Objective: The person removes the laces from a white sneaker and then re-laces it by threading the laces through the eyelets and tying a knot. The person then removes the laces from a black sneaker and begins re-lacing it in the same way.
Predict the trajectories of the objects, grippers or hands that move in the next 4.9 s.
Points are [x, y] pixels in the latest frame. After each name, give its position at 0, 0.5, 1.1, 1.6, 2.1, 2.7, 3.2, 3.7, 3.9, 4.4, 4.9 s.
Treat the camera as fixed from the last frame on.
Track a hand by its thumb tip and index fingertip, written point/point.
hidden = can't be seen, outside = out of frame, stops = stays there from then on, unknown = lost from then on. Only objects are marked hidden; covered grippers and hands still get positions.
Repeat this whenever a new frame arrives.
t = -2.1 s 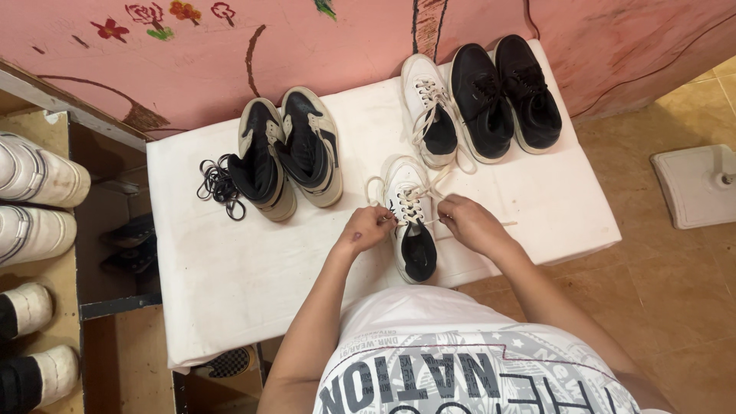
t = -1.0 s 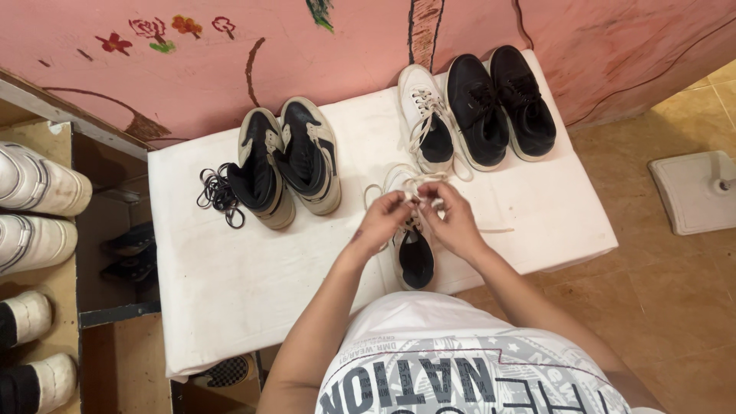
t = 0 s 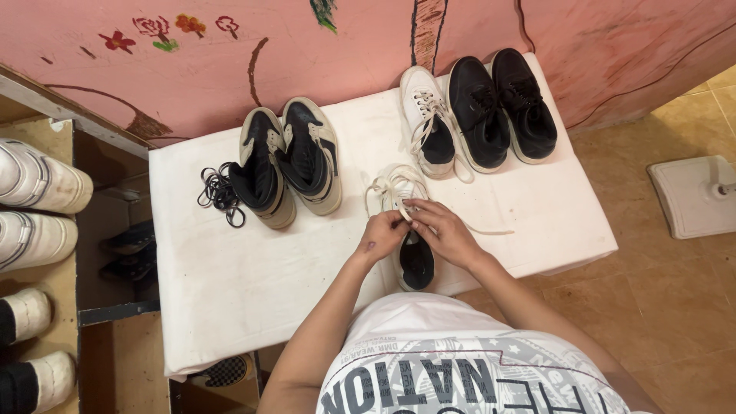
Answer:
left hand: [411, 224]/[410, 223] [407, 230]/[409, 222] [410, 239]/[407, 226] [331, 187]/[337, 178] [385, 213]/[361, 214] [416, 229]/[407, 220] [402, 226]/[404, 228] [399, 228]/[401, 230] [402, 228]/[401, 229] [406, 232]/[403, 220] [386, 235]/[384, 231]
right hand: [412, 224]/[408, 216] [418, 220]/[420, 220] [416, 221]/[414, 227] [425, 219]/[425, 223] [424, 221]/[425, 225] [421, 220]/[419, 220] [457, 204]/[455, 195] [491, 177]/[523, 148] [463, 203]/[466, 184] [426, 224]/[425, 220] [449, 230]/[444, 219]

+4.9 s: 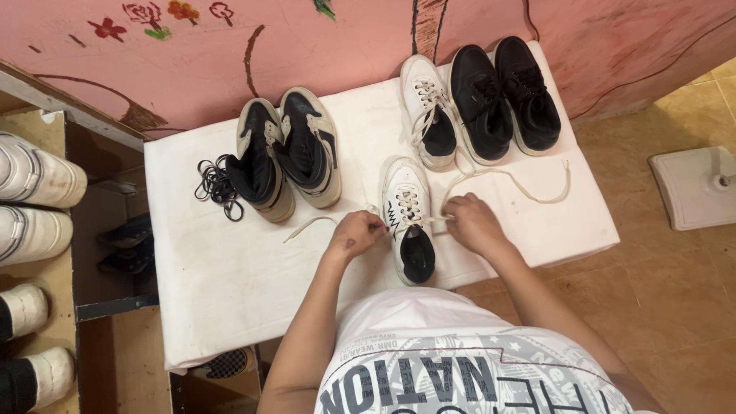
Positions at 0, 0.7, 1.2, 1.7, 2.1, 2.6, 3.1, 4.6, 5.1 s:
left hand: [386, 230]/[384, 226] [403, 226]/[399, 225] [397, 231]/[397, 231] [408, 219]/[415, 216] [412, 218]/[418, 207] [410, 223]/[413, 208] [413, 228]/[415, 217] [409, 234]/[408, 224] [389, 229]/[385, 229]
right hand: [450, 225]/[444, 214] [426, 223]/[425, 216] [434, 227]/[433, 225] [429, 240]/[425, 239] [420, 235]/[414, 229] [413, 235]/[405, 224] [419, 226]/[415, 216] [421, 220]/[418, 227] [441, 208]/[437, 210]

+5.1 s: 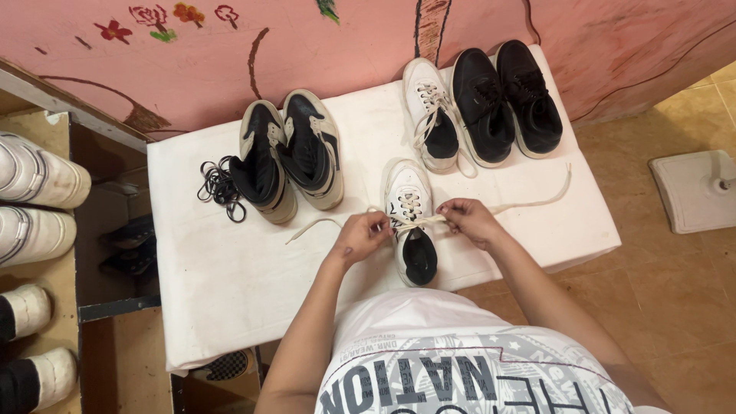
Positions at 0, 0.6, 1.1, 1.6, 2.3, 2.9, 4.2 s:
right hand: [441, 210]/[437, 213] [432, 214]/[429, 211] [437, 208]/[436, 203] [434, 219]/[427, 213] [449, 199]/[444, 201] [448, 201]/[443, 199] [462, 199]/[452, 189]

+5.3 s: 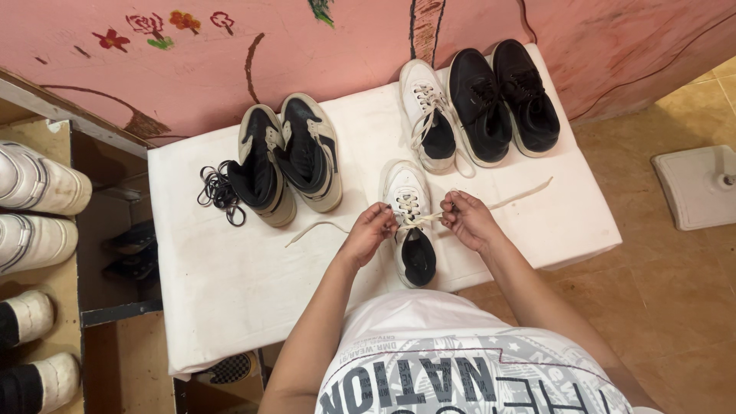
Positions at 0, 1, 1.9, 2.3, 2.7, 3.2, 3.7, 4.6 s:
white sneaker with black zigzag: [411, 224] [411, 224] [396, 198] [385, 170] [378, 134] [378, 119] [385, 119] [390, 121]
white shoelace: [413, 220] [413, 218] [374, 130] stops
left hand: [389, 210]/[391, 215] [391, 223]/[376, 215] [396, 224]/[377, 200] [381, 197]/[366, 175] [375, 168]/[365, 148] [374, 153]/[367, 134] [378, 157]/[371, 136] [382, 170]/[373, 145]
right hand: [451, 192]/[449, 201] [449, 208]/[443, 201] [415, 222]/[420, 201] [398, 203]/[407, 174] [387, 184]/[393, 168] [389, 170]/[395, 157] [393, 167]/[401, 162] [397, 169]/[402, 160]

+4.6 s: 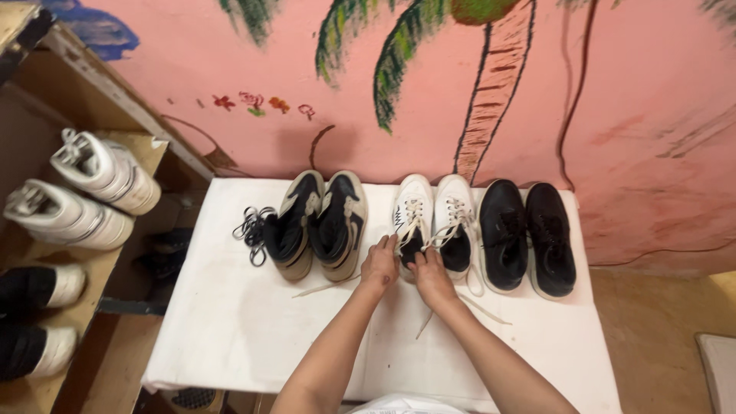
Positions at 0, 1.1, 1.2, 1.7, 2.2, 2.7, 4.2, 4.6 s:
white sneaker with black zigzag: [413, 224] [249, 218] stops
black and beige high-top sneaker: [339, 225] [301, 221] [297, 225] [283, 234] [301, 255] stops
black shoelace: [254, 233] [254, 233] [254, 233] [254, 233] [268, 219] [271, 231] [284, 248] [299, 242]
left hand: [395, 259]/[395, 234] [280, 253]/[284, 253] [282, 267]/[284, 259] [257, 255]/[262, 248] [240, 248]/[242, 235] [246, 247]/[246, 232] [248, 242]/[251, 244] [242, 252]/[249, 243]
right hand: [408, 264]/[417, 256] [281, 261]/[283, 250] [274, 267]/[281, 254] [254, 248]/[258, 247] [222, 255]/[223, 250] [231, 251]/[221, 228] [233, 246]/[234, 235] [239, 234]/[236, 233]

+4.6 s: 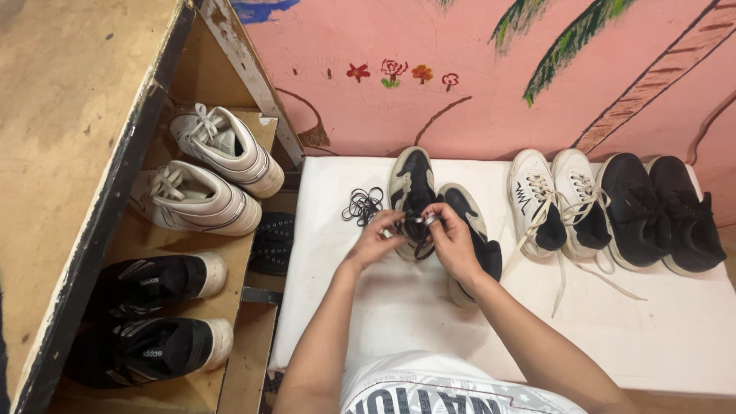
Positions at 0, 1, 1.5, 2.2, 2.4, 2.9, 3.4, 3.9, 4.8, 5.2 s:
black shoelace: [415, 228] [436, 256] [434, 262] [458, 274] [447, 300] [440, 286] [460, 295] [465, 298] [531, 279] [527, 279]
left hand: [397, 237]/[402, 227] [416, 251]/[413, 252] [409, 257]/[414, 252] [417, 247]/[415, 248] [457, 287]/[456, 282] [430, 260]/[427, 259] [457, 271]/[457, 265] [435, 291]/[439, 257] [518, 269]/[524, 261] [511, 265]/[515, 259]
right hand: [429, 217]/[424, 216] [444, 259]/[450, 230] [456, 247]/[454, 243] [480, 274]/[474, 270] [454, 306]/[464, 274] [470, 307]/[469, 303] [476, 280]/[473, 273] [493, 285]/[488, 278] [553, 268]/[553, 250] [523, 274]/[511, 254]

